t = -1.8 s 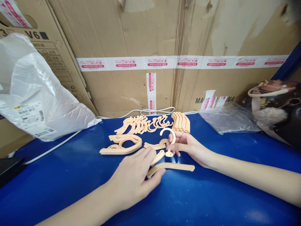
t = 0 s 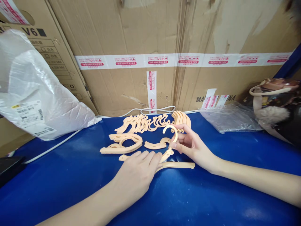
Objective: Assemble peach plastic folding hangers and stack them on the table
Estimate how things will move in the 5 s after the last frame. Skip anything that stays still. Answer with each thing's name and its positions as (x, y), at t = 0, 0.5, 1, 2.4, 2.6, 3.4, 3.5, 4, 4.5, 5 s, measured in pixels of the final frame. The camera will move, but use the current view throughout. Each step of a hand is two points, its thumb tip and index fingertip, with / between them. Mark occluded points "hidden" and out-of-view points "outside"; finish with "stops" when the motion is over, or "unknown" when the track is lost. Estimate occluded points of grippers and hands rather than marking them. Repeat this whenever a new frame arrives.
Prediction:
peach plastic hanger hook: (175, 131) (174, 133) (156, 130) (156, 134) (156, 135) (154, 135) (156, 135) (161, 135) (167, 141) (163, 139)
peach curved hanger arm: (163, 158) (161, 157) (144, 165) (135, 181) (135, 182) (137, 177) (139, 175) (124, 173) (110, 171) (110, 162)
peach curved hanger arm: (171, 164) (171, 164) (163, 154) (166, 159) (166, 160) (168, 164) (168, 164) (168, 164) (173, 165) (170, 145)
left hand: (158, 161)/(161, 157) (158, 161)/(162, 153) (158, 149)/(158, 154) (160, 156)/(159, 157) (160, 157)/(159, 156) (163, 160)/(158, 160) (163, 159)/(160, 163) (157, 158)/(154, 176) (158, 169)/(159, 166) (160, 166)/(157, 162)
right hand: (171, 143)/(172, 131) (168, 149)/(169, 133) (170, 157)/(163, 159) (169, 162)/(169, 162) (169, 162)/(168, 163) (170, 169)/(172, 168) (170, 168)/(171, 168) (170, 168)/(172, 168) (165, 168)/(172, 170) (170, 157)/(169, 155)

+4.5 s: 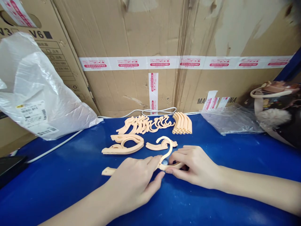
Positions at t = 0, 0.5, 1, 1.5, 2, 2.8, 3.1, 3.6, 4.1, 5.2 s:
peach plastic hanger hook: (170, 143) (165, 140) (163, 143) (183, 145) (185, 144) (174, 139) (175, 137) (174, 136) (173, 136) (170, 141)
peach curved hanger arm: (113, 171) (113, 162) (174, 174) (187, 160) (188, 156) (166, 160) (169, 153) (167, 156) (166, 159) (165, 161)
peach curved hanger arm: (176, 166) (173, 146) (168, 139) (182, 138) (182, 138) (177, 133) (178, 131) (177, 129) (176, 130) (174, 136)
peach notched hanger extension: (159, 146) (159, 146) (159, 146) (170, 143) (164, 154) (152, 150) (155, 150) (154, 157) (154, 159) (154, 162)
peach notched hanger extension: hidden hidden hidden hidden (166, 160) (151, 172) stops
left hand: (161, 170)/(162, 167) (163, 166)/(159, 163) (171, 180)/(172, 173) (162, 160)/(176, 149) (160, 167)/(166, 158) (158, 151)/(147, 162) (154, 151)/(150, 165) (166, 165)/(152, 169) (161, 159)/(152, 166) (156, 161)/(149, 167)
right hand: (168, 169)/(174, 171) (173, 158)/(172, 156) (173, 150)/(175, 155) (195, 144)/(191, 150) (196, 141)/(191, 146) (171, 164)/(172, 162) (172, 158)/(167, 152) (171, 160)/(164, 152) (170, 162)/(162, 153) (169, 164)/(160, 159)

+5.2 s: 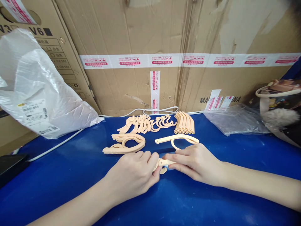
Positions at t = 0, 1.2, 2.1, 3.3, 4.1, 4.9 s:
peach plastic hanger hook: (173, 142) (166, 144) (168, 135) (171, 130) (164, 146) (169, 142)
peach curved hanger arm: (167, 163) (168, 155) (173, 164) (169, 168) (171, 166) (164, 162)
peach curved hanger arm: (177, 137) (164, 139) (169, 129) (177, 125) (165, 137) (181, 151)
peach notched hanger extension: (157, 164) hidden hidden (166, 152) hidden (160, 134)
left hand: (159, 163)/(151, 169) (152, 162)/(151, 162) (148, 173)/(148, 176) (159, 178)/(168, 167) (153, 162)/(162, 159) (167, 149)/(157, 144)
right hand: (172, 166)/(162, 160) (177, 142)/(173, 143) (180, 138)/(172, 138) (177, 138)/(173, 136) (179, 150)/(169, 150) (175, 165)/(173, 150)

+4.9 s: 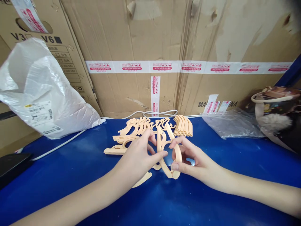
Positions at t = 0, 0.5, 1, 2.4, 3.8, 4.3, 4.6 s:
peach plastic hanger hook: (167, 143) (160, 127) hidden hidden hidden hidden hidden
peach curved hanger arm: (162, 161) (159, 128) (161, 141) (161, 143) stops
peach curved hanger arm: (177, 151) (164, 135) (163, 152) (172, 166) (174, 158) stops
peach notched hanger extension: (159, 136) (163, 122) (167, 137) (167, 142) stops
peach notched hanger extension: (147, 176) (147, 176) (207, 166) (182, 144) (184, 157) (188, 159) (190, 160)
left hand: (165, 150)/(156, 145) (159, 130)/(162, 126) (159, 142)/(162, 142) (173, 168)/(169, 168) (171, 162)/(170, 164) stops
right hand: (172, 163)/(170, 150) (163, 169)/(157, 161) (188, 148)/(188, 154) (183, 145)/(185, 153) (184, 158)/(183, 161) (184, 159)/(178, 154) (183, 160)/(178, 155)

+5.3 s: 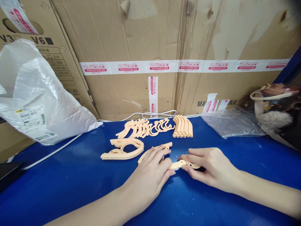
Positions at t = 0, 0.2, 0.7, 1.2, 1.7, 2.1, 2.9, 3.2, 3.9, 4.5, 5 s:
peach plastic hanger hook: hidden hidden hidden hidden (166, 157) (177, 167) (165, 168) (164, 168) (123, 145) stops
peach curved hanger arm: (159, 148) (159, 148) (158, 147) (156, 143) (158, 144) (169, 188) (175, 192) (173, 191) (129, 156) stops
peach curved hanger arm: (175, 166) (175, 166) (176, 173) (175, 179) (175, 179) (192, 177) (177, 157) (176, 157) (129, 138) stops
peach notched hanger extension: (167, 146) (167, 146) (165, 145) (160, 140) (161, 142) (160, 166) (157, 181) (156, 180) (113, 151) stops
peach notched hanger extension: (194, 165) (194, 166) (195, 169) (176, 164) (179, 159) (182, 155) hidden hidden hidden hidden hidden
left hand: (172, 170)/(172, 171) (172, 170)/(172, 171) (169, 166)/(170, 171) (162, 157)/(167, 155) (160, 157)/(168, 155) (154, 172)/(170, 159) (173, 207)/(168, 155) (172, 203)/(168, 156) (123, 154)/(127, 139) (124, 156)/(129, 136) (125, 157)/(129, 136)
right hand: (185, 166)/(181, 163) (184, 166)/(180, 163) (191, 174)/(189, 175) (193, 177)/(185, 182) (195, 176)/(178, 177) (186, 159)/(182, 159) (184, 172)/(190, 177) (184, 172)/(189, 178) (184, 180)/(170, 158) stops

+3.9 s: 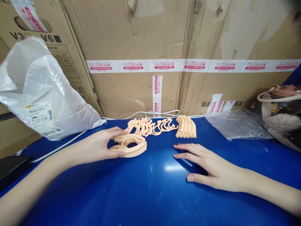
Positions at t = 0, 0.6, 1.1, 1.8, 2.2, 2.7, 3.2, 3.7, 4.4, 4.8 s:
left hand: (127, 152)/(132, 137) (128, 154)/(133, 134) (129, 155)/(133, 134) (118, 141)/(119, 136) (120, 140)/(120, 140) (120, 141)/(118, 141) (120, 140)/(119, 139) (120, 139)/(118, 139) (117, 140)/(118, 135) (114, 125)/(115, 120)

